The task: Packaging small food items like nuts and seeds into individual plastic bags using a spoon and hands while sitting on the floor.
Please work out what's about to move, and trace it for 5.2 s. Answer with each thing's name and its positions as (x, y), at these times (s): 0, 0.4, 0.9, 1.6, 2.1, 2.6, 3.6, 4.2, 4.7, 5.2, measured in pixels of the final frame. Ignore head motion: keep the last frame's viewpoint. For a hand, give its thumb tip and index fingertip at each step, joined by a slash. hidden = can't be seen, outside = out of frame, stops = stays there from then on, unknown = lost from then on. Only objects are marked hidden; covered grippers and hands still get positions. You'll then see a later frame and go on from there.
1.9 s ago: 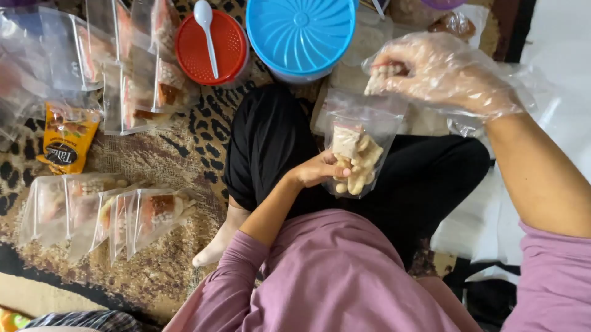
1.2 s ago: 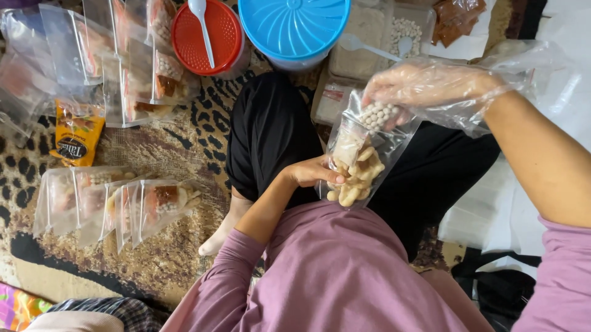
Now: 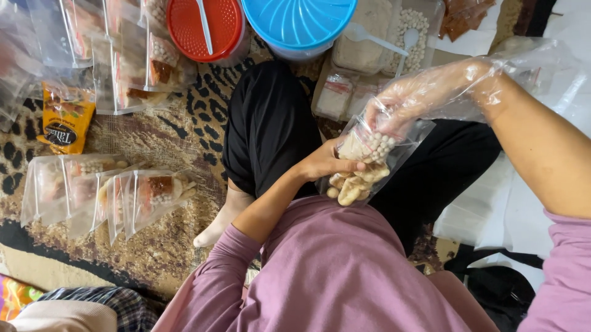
clear zip pouch of crackers: (369, 159) (368, 159) (366, 162) (365, 164) (364, 168) (365, 164) (367, 157) (360, 152) (343, 119) (362, 106)
small packet of white balls: (376, 146) (369, 140) (364, 141) (359, 146) (360, 147) (363, 143) (368, 135) (364, 127) (341, 98) (356, 85)
left hand: (364, 169)/(369, 151) (365, 171)/(365, 156) (360, 171)/(360, 160) (359, 178)/(361, 166) (367, 181)/(365, 166) (365, 172)/(364, 158) (369, 157)/(364, 153) (369, 146)/(366, 133) (348, 110)/(342, 102) (365, 96)/(361, 83)
right hand: (377, 131)/(374, 139) (372, 130)/(367, 127) (360, 142)/(379, 135) (358, 147)/(384, 142) (371, 148)/(377, 148) (370, 132)/(375, 142) (374, 122)/(373, 128) (367, 107)/(374, 113) (443, 54)/(445, 47) (450, 49)/(443, 22)

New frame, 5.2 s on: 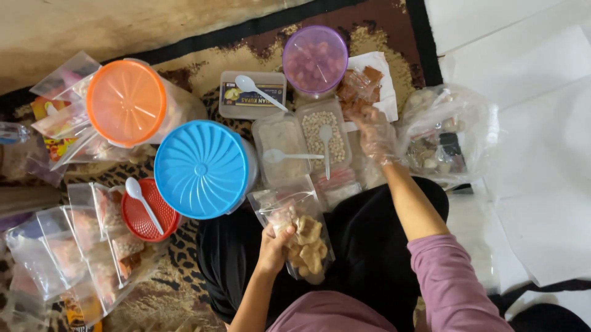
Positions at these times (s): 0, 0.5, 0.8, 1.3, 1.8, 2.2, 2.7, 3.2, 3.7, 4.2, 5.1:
clear zip pouch of crackers: (297, 231) (301, 222) (304, 220) (306, 222) (307, 222) (299, 240) (273, 288) (269, 288) (278, 292) (293, 303) (295, 295)
small packet of white balls: (284, 216) (290, 210) (293, 208) (295, 209) (296, 209) (287, 227) (264, 275) hidden hidden hidden hidden
orange-brown seasoning sachet: hidden hidden hidden (363, 99) (364, 113) (362, 159) (342, 206) (275, 287) (287, 305) (309, 314) (311, 302)
left hand: (292, 227)/(293, 206) (299, 218)/(303, 212) (302, 217)/(302, 212) (305, 217)/(306, 210) (306, 218)/(308, 216) (303, 234)/(297, 233) (283, 289)/(277, 275) (270, 295)/(276, 266) (279, 297)/(284, 278) (300, 311)/(302, 292) (300, 295)/(300, 280)
right hand: (366, 129)/(348, 114) (348, 121)/(348, 102) (349, 109)/(353, 109) (363, 97)/(362, 104) (373, 111)/(372, 110) (362, 164)/(369, 164) (345, 209)/(360, 196) (278, 276)/(270, 275) (295, 308)/(288, 296) (313, 313)/(323, 312) (319, 295)/(320, 283)

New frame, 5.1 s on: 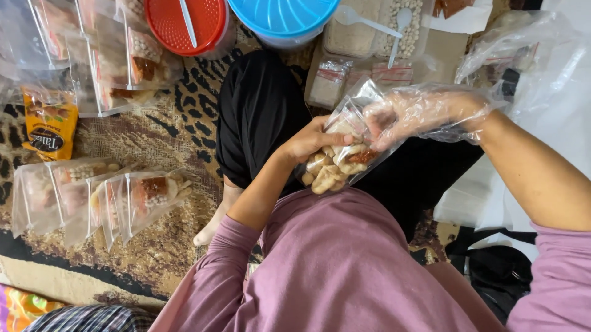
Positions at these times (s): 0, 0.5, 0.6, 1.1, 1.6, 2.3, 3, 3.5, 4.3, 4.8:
clear zip pouch of crackers: (349, 145) (349, 140) (347, 135) (351, 132) (348, 136) (344, 138) (343, 139) (351, 142) (364, 138) (376, 146)
orange-brown seasoning sachet: (362, 157) (362, 154) (363, 147) (367, 138) (368, 139) (361, 135) (360, 133) (374, 130) (386, 137) (399, 145)
left hand: (360, 142)/(357, 134) (351, 138)/(356, 131) (350, 131)/(354, 123) (355, 126)/(359, 117) (361, 133)/(359, 115) (367, 129)/(366, 104) (361, 116)/(359, 112) (363, 108)/(364, 108) (379, 98)/(380, 100) (390, 106)/(387, 110)
right hand: (378, 149)/(378, 141) (385, 137)/(385, 136) (386, 122)/(385, 125) (383, 115)/(386, 113) (371, 102)/(359, 94) (360, 104)/(357, 104) (352, 98)/(354, 88) (367, 99)/(369, 89) (398, 98)/(403, 110) (390, 112)/(395, 113)

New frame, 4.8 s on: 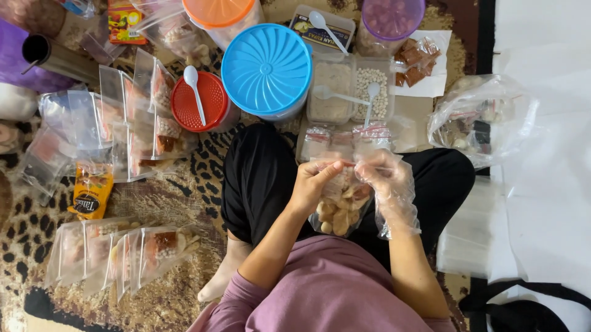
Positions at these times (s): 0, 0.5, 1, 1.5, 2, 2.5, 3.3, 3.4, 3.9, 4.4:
clear zip pouch of crackers: (343, 194) (336, 201) (322, 196) (318, 192) (320, 194) (324, 194) (351, 181) (349, 177) (344, 172) (352, 178)
left hand: (347, 160)/(348, 164) (343, 173)/(342, 169) (319, 167)/(319, 168) (311, 158)/(311, 162) (332, 168)/(329, 170) (317, 165)/(315, 169) (347, 207)/(340, 182) (350, 201)/(338, 179) (340, 195)/(325, 181) (351, 206)/(337, 179)
right hand: (350, 166)/(356, 166) (349, 177)/(352, 173) (344, 168)/(348, 168) (346, 161)/(351, 166) (336, 170)/(335, 169) (354, 181)/(356, 187) (396, 142)/(378, 163) (394, 146)/(383, 162) (355, 158)/(355, 160) (397, 159)/(392, 167)

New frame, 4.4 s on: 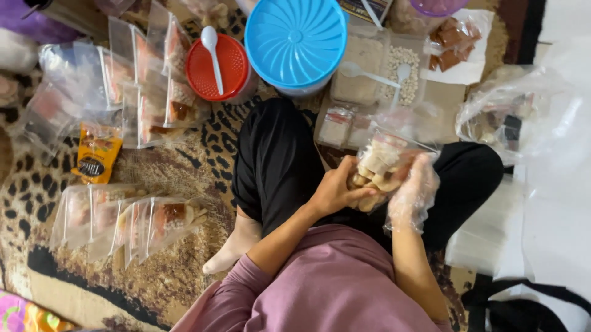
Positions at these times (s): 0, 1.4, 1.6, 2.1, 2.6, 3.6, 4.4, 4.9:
clear zip pouch of crackers: (388, 166) (71, 151) (103, 139) (120, 140) (118, 137) (122, 132) stops
left hand: (374, 194)/(360, 164) (111, 153)/(109, 144) (142, 144)/(131, 143) (162, 143)/(150, 144) (162, 141)/(145, 141) (272, 162)/(273, 159) (334, 133)/(333, 127) (335, 132)/(333, 128)
right hand: (425, 148)/(416, 157) (419, 167)/(414, 169) (417, 169)/(413, 171) (408, 173)/(401, 171) (400, 171)/(392, 171) (391, 166)/(381, 168) (437, 177)/(424, 180) (440, 179)/(426, 184)

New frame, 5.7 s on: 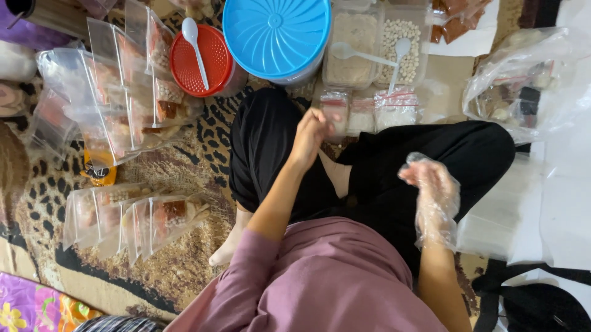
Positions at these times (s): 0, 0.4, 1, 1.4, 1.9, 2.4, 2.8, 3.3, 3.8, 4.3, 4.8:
small empty zip bag: (332, 124) (348, 162) (350, 174) (351, 177) (356, 166) (353, 167) (352, 161) (352, 155) (367, 152) (359, 147) (360, 150)
left hand: (324, 120)/(324, 121) (335, 158)/(342, 161) (353, 175)/(355, 170) (353, 178)/(353, 173) (349, 171)/(351, 169) (352, 170)/(355, 169) (350, 166)/(353, 167) (351, 160)/(353, 163) (360, 153)/(364, 157) (360, 155)/(364, 153) (364, 163)/(364, 152)
right hand: (419, 165)/(410, 165) (350, 154)/(349, 151) (354, 168)/(355, 168) (353, 171)/(354, 173) (353, 168)/(364, 159) (354, 172)/(354, 168) (354, 171)/(354, 169) (354, 163)/(356, 164) (371, 158)/(375, 134) (362, 157)/(364, 156) (366, 156)/(364, 157)

